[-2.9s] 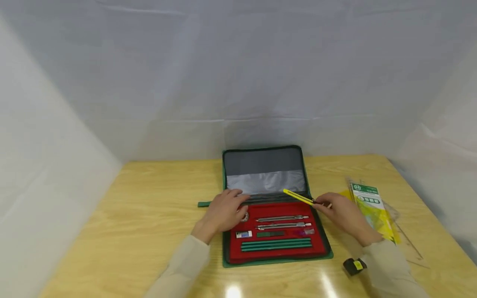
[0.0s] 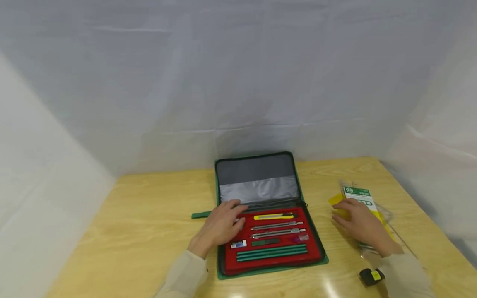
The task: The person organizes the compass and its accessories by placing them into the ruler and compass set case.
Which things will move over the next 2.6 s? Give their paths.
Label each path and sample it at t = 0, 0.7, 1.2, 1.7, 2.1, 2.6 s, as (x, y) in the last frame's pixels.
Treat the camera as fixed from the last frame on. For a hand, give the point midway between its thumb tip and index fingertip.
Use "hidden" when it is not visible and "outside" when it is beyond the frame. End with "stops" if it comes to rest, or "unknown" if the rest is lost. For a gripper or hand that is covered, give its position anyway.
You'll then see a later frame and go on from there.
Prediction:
left hand: (240, 211) (258, 212) (277, 214) (284, 217) (281, 216) (272, 210)
right hand: (323, 210) (353, 211) (355, 211) (348, 210) (350, 208) (354, 201)

